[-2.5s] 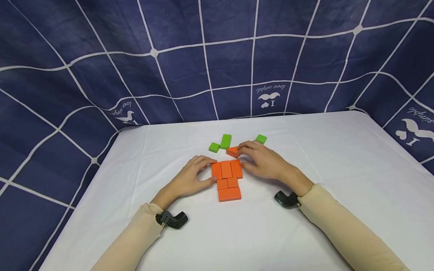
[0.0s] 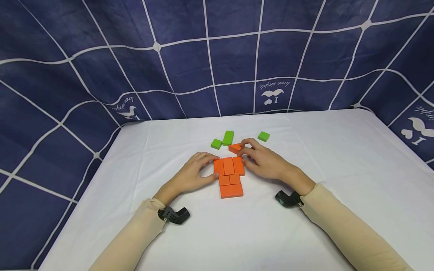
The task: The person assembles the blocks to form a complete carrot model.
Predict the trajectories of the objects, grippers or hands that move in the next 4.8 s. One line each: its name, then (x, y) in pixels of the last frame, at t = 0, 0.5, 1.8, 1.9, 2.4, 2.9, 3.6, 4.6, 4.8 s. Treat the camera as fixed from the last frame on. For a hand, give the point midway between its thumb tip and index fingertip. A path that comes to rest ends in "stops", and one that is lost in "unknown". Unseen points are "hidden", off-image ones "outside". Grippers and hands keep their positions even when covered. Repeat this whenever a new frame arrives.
orange triangular block: (236, 148) (236, 148) (238, 145) (238, 145) (238, 145) (236, 147) (234, 175) (232, 200) (233, 201)
right hand: (239, 160) (239, 160) (255, 139) (259, 138) (257, 140) (240, 147) (234, 179) (233, 205) (234, 183)

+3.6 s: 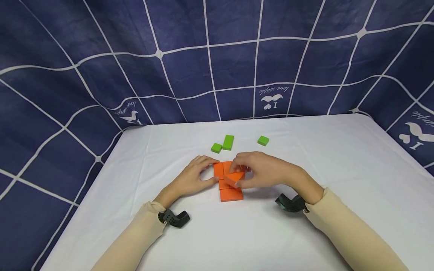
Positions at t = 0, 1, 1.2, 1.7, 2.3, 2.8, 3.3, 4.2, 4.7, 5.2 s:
orange triangular block: (234, 178) (232, 203) stops
small green square block: (263, 141) (263, 141) (263, 141) (264, 140) (251, 144) (234, 155) (232, 158) stops
small green square block: (216, 148) (216, 148) (216, 148) (216, 148) (216, 148) (216, 148) (216, 148) (216, 151) (220, 159) (219, 159)
left hand: (216, 172) (216, 172) (216, 172) (217, 173) (216, 172) (216, 173) (214, 163) (212, 152) (214, 160) (209, 167)
right hand: (233, 182) (232, 208) (234, 186) (264, 139) (253, 145) (234, 155) (233, 159) stops

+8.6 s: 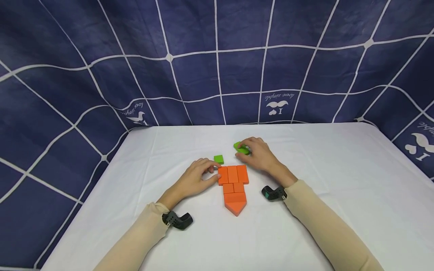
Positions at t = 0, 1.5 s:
green rectangular block: (241, 148) (231, 161)

